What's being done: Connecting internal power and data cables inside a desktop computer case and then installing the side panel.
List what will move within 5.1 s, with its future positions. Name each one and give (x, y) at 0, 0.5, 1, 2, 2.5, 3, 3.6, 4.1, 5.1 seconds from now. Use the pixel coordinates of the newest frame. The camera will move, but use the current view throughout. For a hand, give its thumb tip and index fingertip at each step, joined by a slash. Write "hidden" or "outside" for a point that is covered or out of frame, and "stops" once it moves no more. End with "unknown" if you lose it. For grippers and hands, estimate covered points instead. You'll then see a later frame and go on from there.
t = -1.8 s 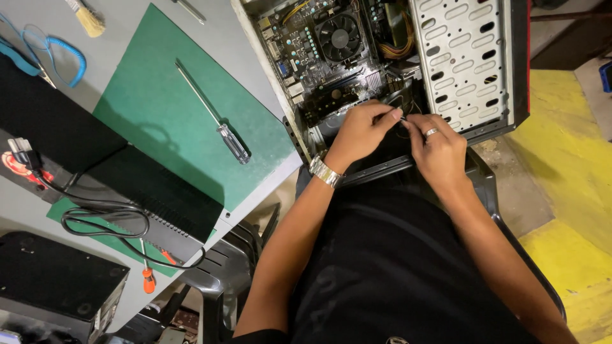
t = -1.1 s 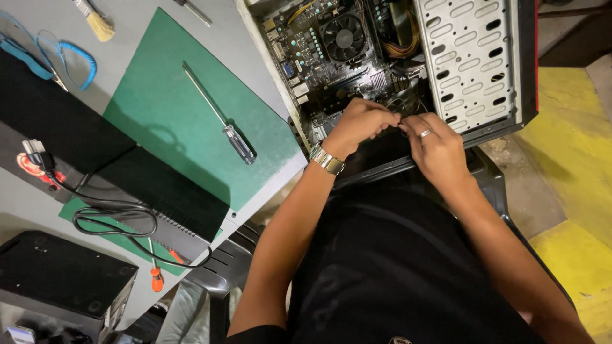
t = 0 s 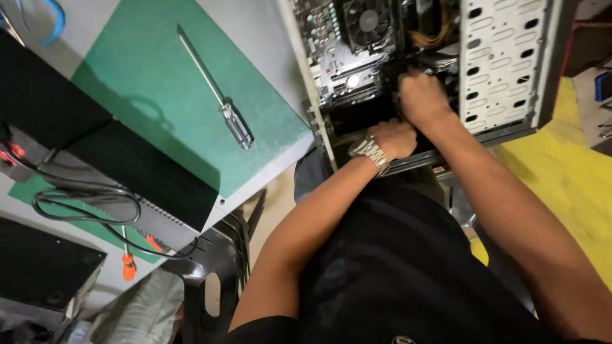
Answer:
left hand: (413, 132)/(405, 134) (409, 137)/(406, 139) (411, 137)/(409, 143) (412, 137)/(414, 141) (413, 136)/(415, 143) (417, 136)/(418, 138) (415, 128)/(411, 134) (411, 108)/(410, 126) (394, 89)/(394, 100)
right hand: (405, 89)/(404, 91) (412, 95)/(404, 88) (411, 103)/(406, 91) (410, 103)/(405, 92) (407, 97)/(407, 92) (406, 101)/(410, 95) (400, 87)/(400, 87) (398, 86)/(399, 87) (397, 103)/(402, 88)

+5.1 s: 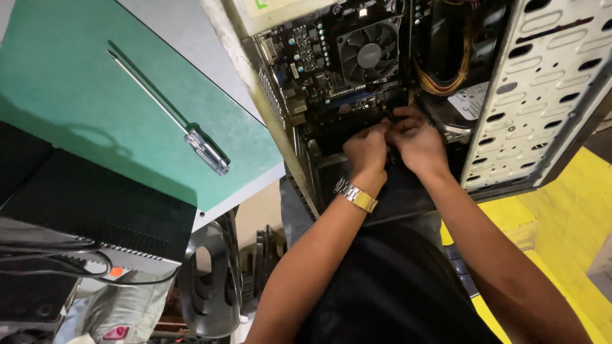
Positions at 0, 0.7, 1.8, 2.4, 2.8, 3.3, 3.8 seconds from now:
thin front-panel connector wires: (390, 124) (392, 130) (384, 129) (388, 129) (389, 131) (400, 134) (403, 144)
left hand: (385, 124)/(385, 131) (384, 122)/(384, 128) (380, 139)/(386, 120) (378, 140)/(385, 119) (380, 138)/(387, 120) (373, 147)/(382, 131) (391, 157)/(381, 163)
right hand: (388, 138)/(394, 116) (399, 128)/(399, 120) (387, 126)/(392, 119) (391, 119)/(393, 117) (393, 120)/(393, 118) (403, 160)/(414, 130) (481, 213)/(481, 197)

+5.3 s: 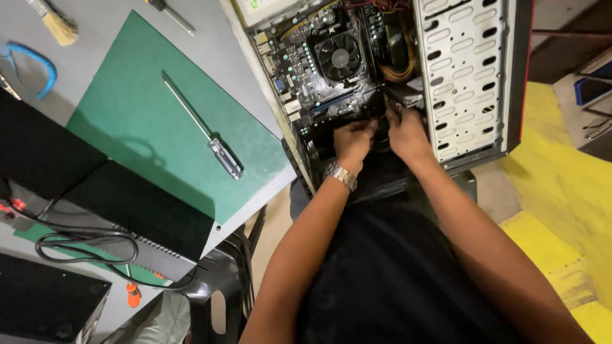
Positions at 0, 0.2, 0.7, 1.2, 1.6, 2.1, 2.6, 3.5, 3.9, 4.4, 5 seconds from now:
thin front-panel connector wires: (381, 132) (377, 120) (377, 118) (375, 120) (372, 121) (371, 121) (372, 121) (382, 126) stops
left hand: (376, 122)/(369, 124) (379, 122)/(367, 118) (376, 118)/(368, 111) (372, 120)/(366, 113) (373, 121)/(367, 113) (370, 120)/(367, 113) (369, 121)/(369, 116) (352, 118)/(347, 101) (378, 42)/(359, 17) (397, 70)/(391, 74) (293, 118)/(283, 99)
right hand: (390, 108)/(394, 109) (386, 104)/(390, 102) (379, 103)/(386, 115) (379, 114)/(381, 118) (380, 112)/(382, 116) (376, 116)/(385, 122) (373, 115)/(373, 116) (397, 168)/(404, 180) (474, 134)/(486, 106) (457, 141)/(457, 136) (382, 76)/(383, 81)

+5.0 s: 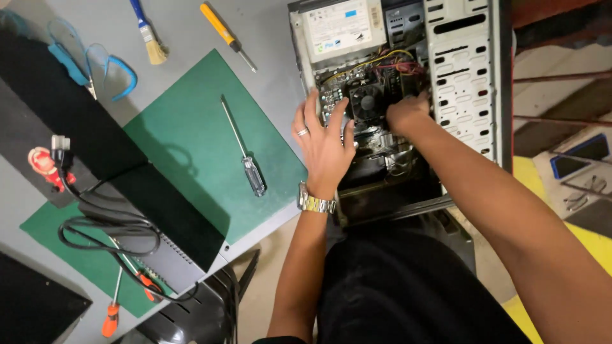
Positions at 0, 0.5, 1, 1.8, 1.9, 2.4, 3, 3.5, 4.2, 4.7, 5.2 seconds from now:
wavy black SATA data cable: hidden hidden hidden hidden hidden hidden hidden outside outside (421, 146) (457, 180)
left hand: (347, 119)/(346, 101) (322, 131)/(331, 111) (322, 129)/(332, 109) (325, 129)/(337, 107) (325, 129)/(337, 107) (370, 95)/(371, 91) (406, 172)/(398, 171) outside outside (376, 165)/(353, 150) (379, 171)/(375, 160)
right hand: (402, 119)/(402, 124) (428, 117)/(431, 110) (413, 110)/(426, 107) (406, 111)/(425, 103) (408, 112)/(422, 105) (388, 170)/(381, 164) (447, 192)/(444, 192) (467, 193)/(500, 173) (462, 146)/(452, 135) (479, 130)/(462, 100) (547, 180)/(554, 169)

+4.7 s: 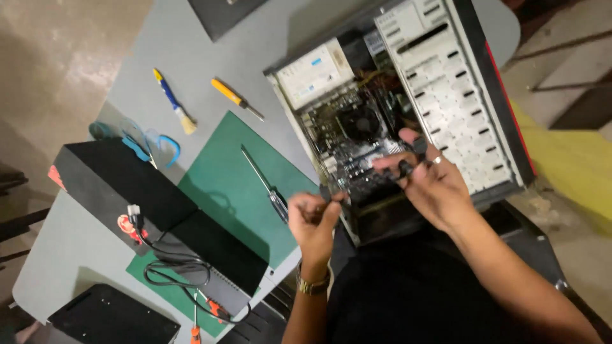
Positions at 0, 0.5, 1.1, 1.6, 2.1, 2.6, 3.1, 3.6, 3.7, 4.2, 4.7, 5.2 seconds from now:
wavy black SATA data cable: (371, 183) (438, 199) (395, 196) (409, 197) (427, 194) (425, 192) (420, 193) (421, 187) (422, 187) (419, 190) (423, 191) (425, 189)
left hand: (342, 203)/(318, 194) (355, 204)/(352, 193) (374, 203)/(372, 188) (387, 215)/(386, 200) (390, 217)/(397, 204) (391, 214)/(395, 200) (387, 211)/(388, 199) (389, 210)/(390, 197) (389, 211)/(390, 197) (386, 213)/(379, 197) (386, 212)/(384, 206) (390, 207)/(391, 197)
right hand: (420, 161)/(403, 133) (540, 185)/(550, 170) (398, 165)/(404, 159) (413, 162)/(420, 160) (428, 158)/(442, 162) (431, 165)/(443, 166) (416, 158)/(430, 161) (410, 156)/(420, 156) (411, 160)/(420, 160) (413, 157)/(425, 158) (416, 156)/(428, 154) (418, 155)/(429, 157)

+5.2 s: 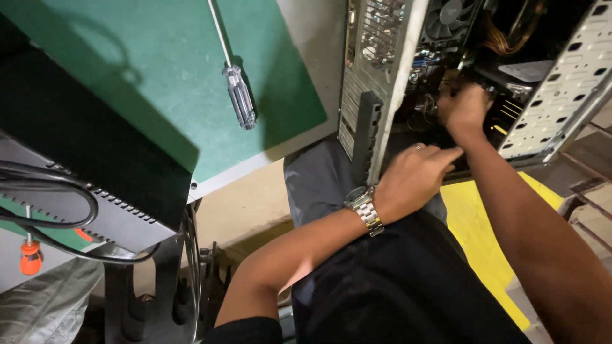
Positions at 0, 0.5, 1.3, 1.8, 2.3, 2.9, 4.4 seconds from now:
wavy black SATA data cable: (449, 138) (492, 121) (469, 100) (465, 102) (467, 100) (475, 101) (537, 113)
left hand: (457, 166)/(462, 153) (473, 112)/(473, 99) (461, 99)/(467, 91) (462, 102)/(470, 94) (470, 103)/(474, 96) (480, 110)/(481, 78) outside
right hand: (444, 88)/(450, 95) (510, 140)/(525, 121) (490, 115)/(499, 93) (487, 107)/(495, 84) (489, 105)/(498, 82) (492, 116)/(497, 94) (582, 192)/(580, 179)

